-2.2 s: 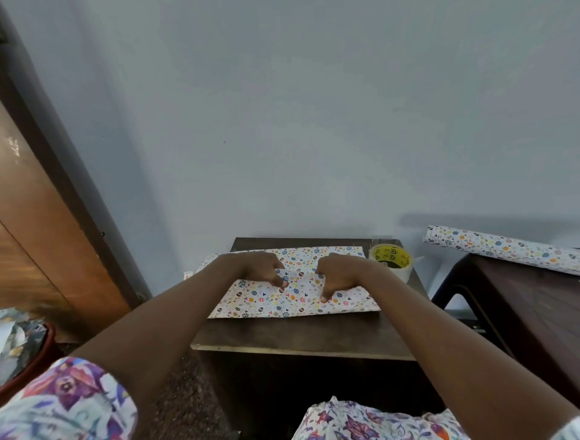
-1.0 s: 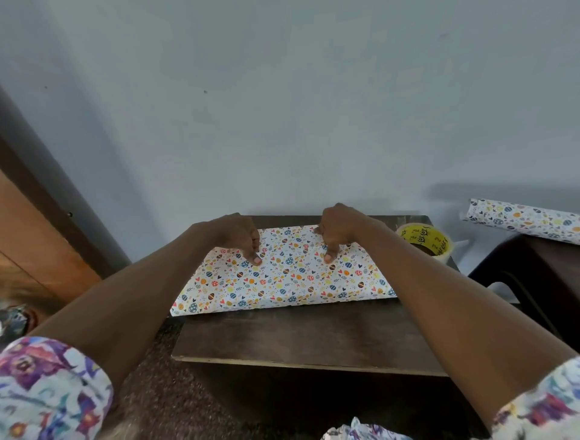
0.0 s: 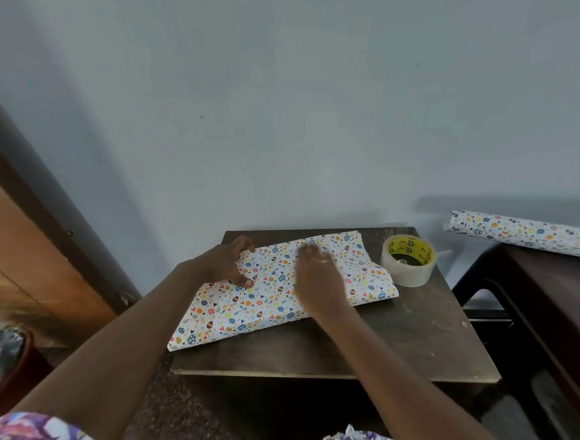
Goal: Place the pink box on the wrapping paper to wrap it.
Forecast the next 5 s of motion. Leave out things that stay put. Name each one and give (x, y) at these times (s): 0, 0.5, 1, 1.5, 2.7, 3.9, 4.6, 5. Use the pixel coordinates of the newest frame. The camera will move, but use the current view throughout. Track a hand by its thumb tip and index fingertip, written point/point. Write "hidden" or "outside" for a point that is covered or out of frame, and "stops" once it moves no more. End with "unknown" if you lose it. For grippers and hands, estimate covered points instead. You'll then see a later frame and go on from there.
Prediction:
box wrapped in patterned paper: (276, 286) (274, 289) (276, 288) (274, 288) (260, 295) (281, 291) stops
clear tape roll with yellow core: (408, 259) (408, 259) (400, 253) (394, 247) (403, 240) (398, 239) stops
small strip of clear tape: hidden hidden hidden hidden hidden (329, 230) (318, 232) (289, 248)
left hand: (254, 285)/(254, 248) (270, 276)/(264, 248) (270, 271)/(270, 249) (272, 275)/(293, 253) (383, 246)/(387, 240) (286, 299)/(280, 272) (281, 285)/(270, 278) (271, 280)/(257, 280)
right hand: (303, 264)/(307, 235) (274, 282)/(282, 261) (380, 234)/(395, 239) (401, 247)/(388, 246) (403, 267)/(405, 266) (311, 264)/(335, 224) (311, 257)/(316, 228) (294, 254)/(288, 249)

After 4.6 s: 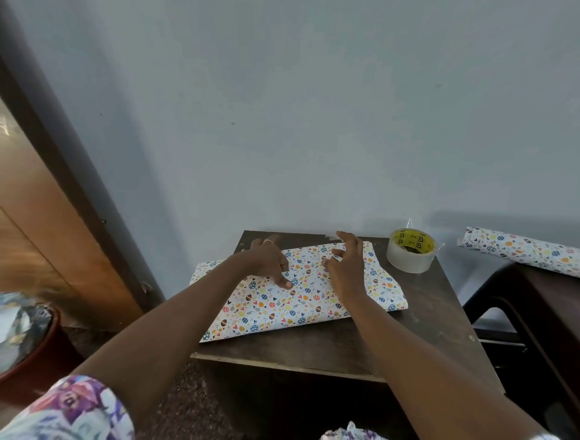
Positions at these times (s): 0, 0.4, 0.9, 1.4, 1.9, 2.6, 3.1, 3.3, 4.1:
small strip of clear tape: (333, 238) (305, 250) (287, 264) (287, 271) (286, 274) hidden hidden hidden hidden
left hand: (294, 285)/(284, 277) (285, 279)/(272, 278) (284, 284)/(273, 274) (285, 278)/(275, 265) (284, 279)/(275, 265) (284, 256)/(272, 264) stops
right hand: (325, 260)/(332, 234) (309, 256)/(304, 251) (295, 270)/(290, 270) (292, 272)/(290, 269) (290, 272)/(288, 270) (303, 260)/(298, 251) (303, 277)/(291, 273) (304, 278)/(293, 278) (303, 282)/(295, 284)

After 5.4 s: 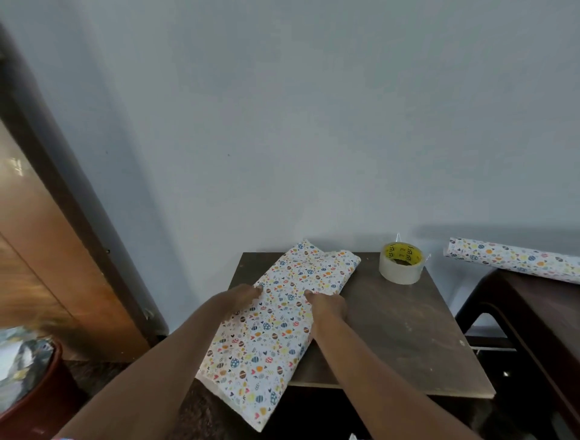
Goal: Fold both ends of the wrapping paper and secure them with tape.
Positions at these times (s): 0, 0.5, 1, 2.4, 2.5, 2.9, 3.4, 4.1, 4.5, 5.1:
box wrapped in patterned paper: (276, 322) (287, 291) (303, 297) (239, 312) (243, 305) (258, 312) (275, 345) (344, 365) (371, 413) outside
left hand: (261, 285)/(255, 297) (258, 260)/(265, 268) (263, 211)/(203, 166) (202, 240)/(147, 197) (201, 237)/(145, 191) (210, 234)/(171, 204) (250, 255)/(194, 219) (232, 216)/(241, 227) (290, 297)/(297, 315) (305, 359)/(301, 339)
right hand: (301, 292)/(313, 300) (312, 257)/(316, 246) (361, 300)/(367, 210) (349, 205)/(370, 162) (318, 217)/(336, 173) (291, 218)/(316, 146) (343, 235)/(330, 202) (441, 210)/(371, 204) (373, 300)/(360, 292) (354, 367)/(342, 370)

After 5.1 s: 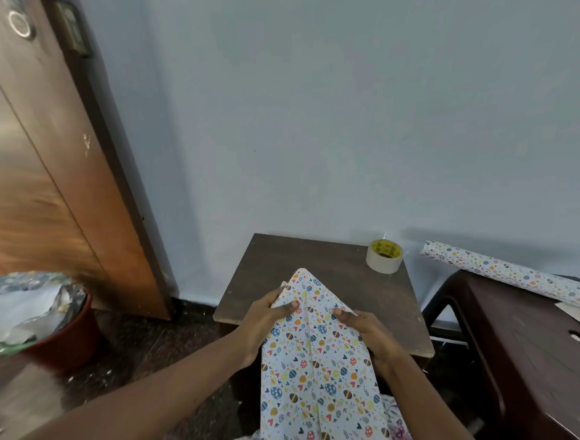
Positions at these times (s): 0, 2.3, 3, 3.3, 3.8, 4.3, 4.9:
box wrapped in patterned paper: (317, 377) (349, 341) (361, 406) outside outside (359, 437) outside
left hand: (300, 305)/(298, 294) (328, 316)/(327, 253) (334, 315)/(331, 305) (335, 358)/(337, 368) (344, 361)/(347, 361) (342, 351)/(347, 344) (331, 354)/(348, 353)
right hand: (333, 315)/(324, 321) (390, 308)/(365, 285) (376, 329)/(371, 313) (373, 387)/(368, 374) (367, 373)/(359, 370) (366, 365)/(358, 355) (377, 370)/(366, 365)

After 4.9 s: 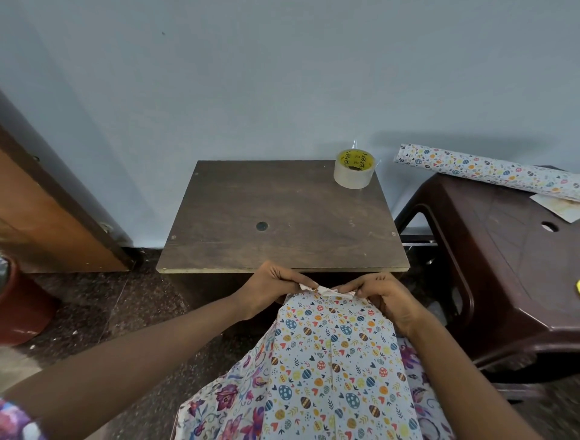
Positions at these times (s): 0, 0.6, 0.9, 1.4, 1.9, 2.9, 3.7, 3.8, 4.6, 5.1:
box wrapped in patterned paper: (337, 381) (335, 379) (321, 348) (281, 260) (278, 232) (274, 231) (279, 223) (281, 222) stops
left hand: (300, 288)/(318, 286) (311, 288)/(315, 272) (301, 251)/(306, 244) (284, 188)/(283, 186) (282, 167)/(281, 165) (280, 171)/(277, 165) (263, 170)/(269, 172) (261, 174)/(266, 175) (266, 185)/(270, 183) (267, 182)/(269, 186)
right hand: (352, 295)/(340, 294) (337, 297)/(334, 291) (329, 261)/(332, 259) (301, 197)/(308, 195) (302, 175)/(305, 174) (301, 178)/(302, 169) (303, 151)/(306, 162) (295, 170)/(301, 166) (281, 183)/(290, 180) (280, 180)/(285, 185)

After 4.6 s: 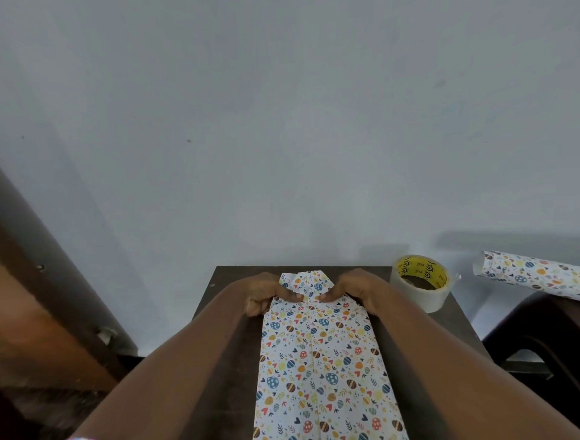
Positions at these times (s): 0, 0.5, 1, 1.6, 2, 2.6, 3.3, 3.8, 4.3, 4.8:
box wrapped in patterned paper: (322, 363) (325, 363) (319, 362) (320, 365) (319, 364) (319, 369) (319, 372) (316, 373) (316, 377) (316, 378)
left hand: (299, 304)/(303, 299) (300, 300)/(302, 303) (297, 285)/(299, 299) (288, 304)/(295, 306) (285, 306)/(295, 298) (278, 297)/(291, 303) (289, 306)/(292, 298) (290, 308)/(298, 296) (283, 307)/(295, 299) (295, 306)/(297, 299)
right hand: (319, 302)/(328, 292) (317, 299)/(323, 303) (315, 273)/(328, 291) (323, 308)/(322, 308) (330, 306)/(322, 288) (336, 305)/(323, 294) (325, 306)/(322, 283) (326, 307)/(325, 293) (335, 310)/(321, 298) (323, 300)/(331, 314)

